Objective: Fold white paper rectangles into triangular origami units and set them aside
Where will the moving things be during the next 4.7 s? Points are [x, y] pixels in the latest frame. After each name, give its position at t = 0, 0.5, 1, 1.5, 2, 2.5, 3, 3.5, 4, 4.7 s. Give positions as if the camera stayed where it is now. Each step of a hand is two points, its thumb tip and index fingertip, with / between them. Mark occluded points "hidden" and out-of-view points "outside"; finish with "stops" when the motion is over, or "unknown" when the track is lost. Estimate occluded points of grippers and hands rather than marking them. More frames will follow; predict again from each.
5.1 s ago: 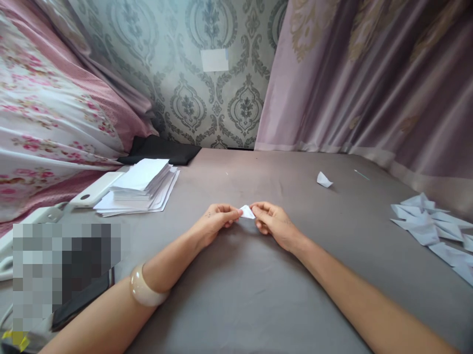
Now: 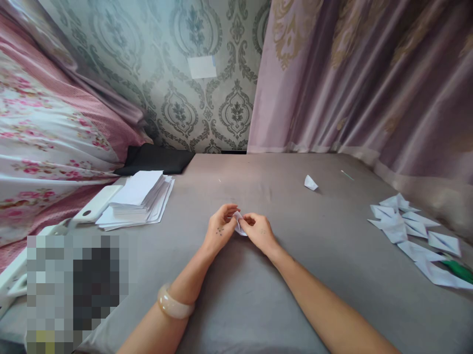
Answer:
left hand: [238, 216]/[237, 208] [233, 216]/[237, 214] [230, 218]/[236, 212] [240, 222]/[242, 214] [241, 218]/[235, 216] [241, 219]/[238, 222] [238, 219]/[238, 228] [241, 221]/[239, 225] [239, 218]/[239, 225] [236, 215]/[236, 217]
right hand: [239, 219]/[238, 222] [241, 216]/[238, 217] [244, 220]/[239, 220] [248, 223]/[242, 225] [242, 219]/[242, 222] [241, 222]/[239, 225] [241, 219]/[239, 224] [243, 216]/[242, 221] [241, 218]/[240, 222] [235, 221]/[234, 220]

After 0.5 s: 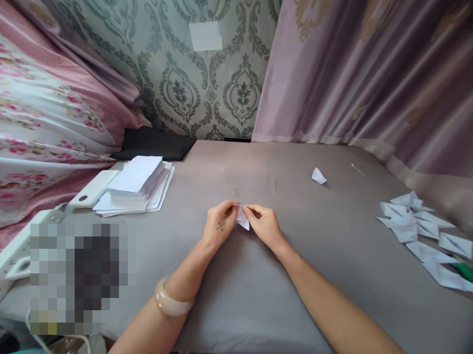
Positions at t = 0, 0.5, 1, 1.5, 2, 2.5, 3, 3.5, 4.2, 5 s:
left hand: [236, 208]/[241, 206] [233, 211]/[240, 204] [244, 215]/[246, 207] [245, 211]/[239, 208] [245, 212]/[242, 214] [242, 212]/[241, 221] [245, 214]/[243, 218] [243, 211]/[242, 217] [240, 208]/[240, 209] [237, 209]/[241, 203]
right hand: [245, 209]/[241, 209] [248, 213]/[243, 212] [252, 216]/[246, 218] [246, 212]/[245, 215] [245, 215]/[242, 218] [245, 212]/[243, 216] [247, 209]/[246, 214] [245, 211]/[244, 215] [238, 214]/[237, 212] [241, 218]/[238, 219]

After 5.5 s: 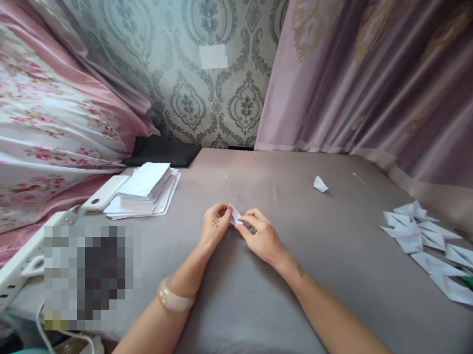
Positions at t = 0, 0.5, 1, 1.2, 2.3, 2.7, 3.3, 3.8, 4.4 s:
small folded white origami unit: [235, 215] [234, 217] [234, 216] [235, 218] [257, 201] [308, 182] stops
left hand: [232, 209]/[233, 210] [232, 209]/[233, 212] [234, 208]/[234, 210] [235, 209]/[235, 212] [241, 209]/[236, 207] [242, 210]/[237, 210] [241, 211]/[238, 210] [228, 219]/[230, 218] [157, 185]/[144, 176]
right hand: [240, 224]/[238, 220] [241, 230]/[232, 226] [241, 229]/[233, 226] [242, 228]/[235, 227] [264, 210]/[258, 211] [314, 193]/[305, 188] [302, 196]/[296, 190] [253, 225]/[247, 221] [250, 223]/[246, 220]

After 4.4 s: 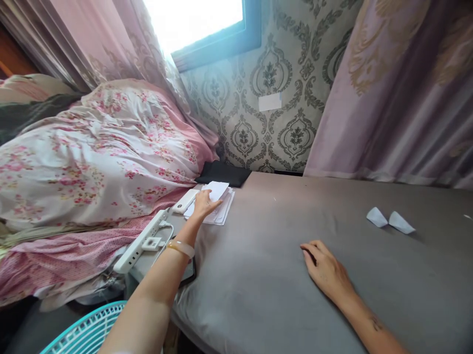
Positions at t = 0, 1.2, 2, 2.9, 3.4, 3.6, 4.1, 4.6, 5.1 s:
white paper sheet: [216, 191] [275, 204] [300, 238] [301, 244] [300, 244] [300, 244] [299, 244] [301, 243] [303, 235]
left hand: [221, 200]/[212, 192] [264, 206]/[265, 204] [279, 241]/[287, 224] [289, 246]/[285, 253] [287, 243]/[281, 251] [286, 244]/[281, 249] [285, 242]/[286, 242] [304, 264]/[304, 250] [293, 232]/[295, 235]
right hand: [305, 251]/[300, 248] [320, 250]/[314, 238] [321, 249]/[311, 247] [316, 251]/[318, 263] [314, 252]/[320, 262] [315, 252]/[321, 261] [316, 252]/[320, 260] [317, 252]/[320, 257] [332, 235]/[322, 240]

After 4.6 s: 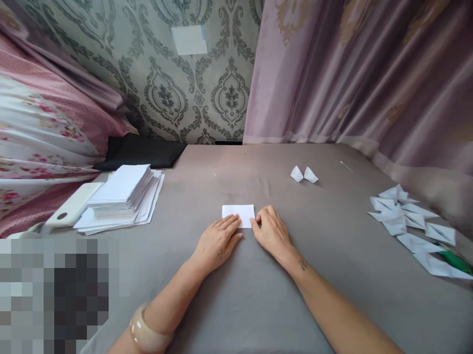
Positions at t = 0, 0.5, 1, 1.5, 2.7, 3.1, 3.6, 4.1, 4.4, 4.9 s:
left hand: [242, 236]/[242, 220] [227, 210]/[231, 211] [229, 216]/[230, 216] [237, 227]/[235, 219] [237, 229]/[236, 216] [235, 223]/[241, 217] [226, 221]/[232, 218] [226, 228]/[236, 223] [233, 224]/[234, 225] [233, 216]/[232, 223]
right hand: [254, 219]/[256, 222] [264, 202]/[257, 208] [241, 221]/[242, 229] [244, 221]/[246, 223] [263, 213]/[251, 213] [257, 223]/[251, 219] [254, 225]/[242, 225] [252, 225]/[244, 224] [253, 222]/[250, 226] [250, 214]/[254, 221]

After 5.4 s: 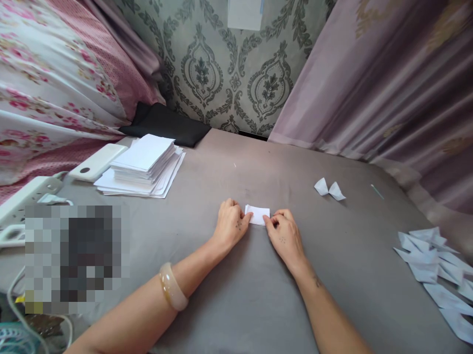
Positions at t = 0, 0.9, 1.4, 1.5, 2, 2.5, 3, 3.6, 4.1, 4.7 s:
left hand: [250, 213]/[244, 221] [247, 212]/[243, 221] [246, 212]/[244, 212] [248, 212]/[249, 210] [247, 217]/[251, 215] [243, 220]/[251, 215] [243, 220]/[249, 211] [248, 224]/[249, 221] [240, 223]/[250, 214] [239, 224]/[253, 220]
right hand: [266, 216]/[269, 226] [265, 217]/[269, 226] [266, 217]/[271, 223] [267, 217]/[270, 215] [262, 226]/[257, 217] [247, 238]/[248, 220] [261, 235]/[262, 226] [269, 225]/[277, 207] [263, 225]/[255, 220] [270, 230]/[257, 221]

